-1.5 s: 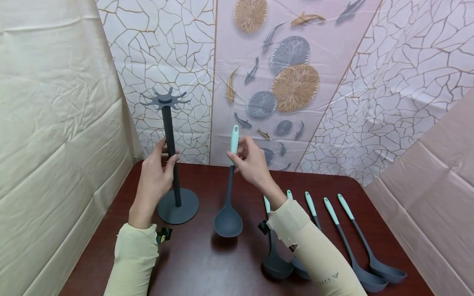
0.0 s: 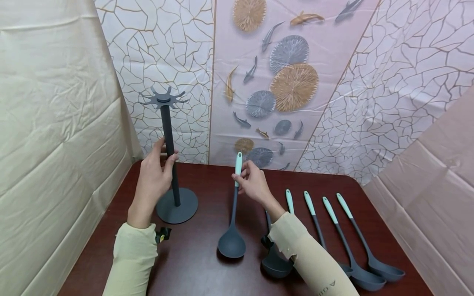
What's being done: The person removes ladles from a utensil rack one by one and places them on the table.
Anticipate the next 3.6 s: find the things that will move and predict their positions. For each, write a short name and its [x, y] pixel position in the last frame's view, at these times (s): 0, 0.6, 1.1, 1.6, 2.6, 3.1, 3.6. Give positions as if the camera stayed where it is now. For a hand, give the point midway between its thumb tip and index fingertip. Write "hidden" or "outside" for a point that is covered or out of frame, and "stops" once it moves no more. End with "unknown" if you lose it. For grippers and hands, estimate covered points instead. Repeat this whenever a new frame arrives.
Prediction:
gray ladle with mint handle: [235, 207] [236, 216] [236, 222] [237, 225] [238, 233] stops
right hand: [240, 171] [239, 182] [239, 187] [240, 192] [241, 200] [239, 204] [240, 205]

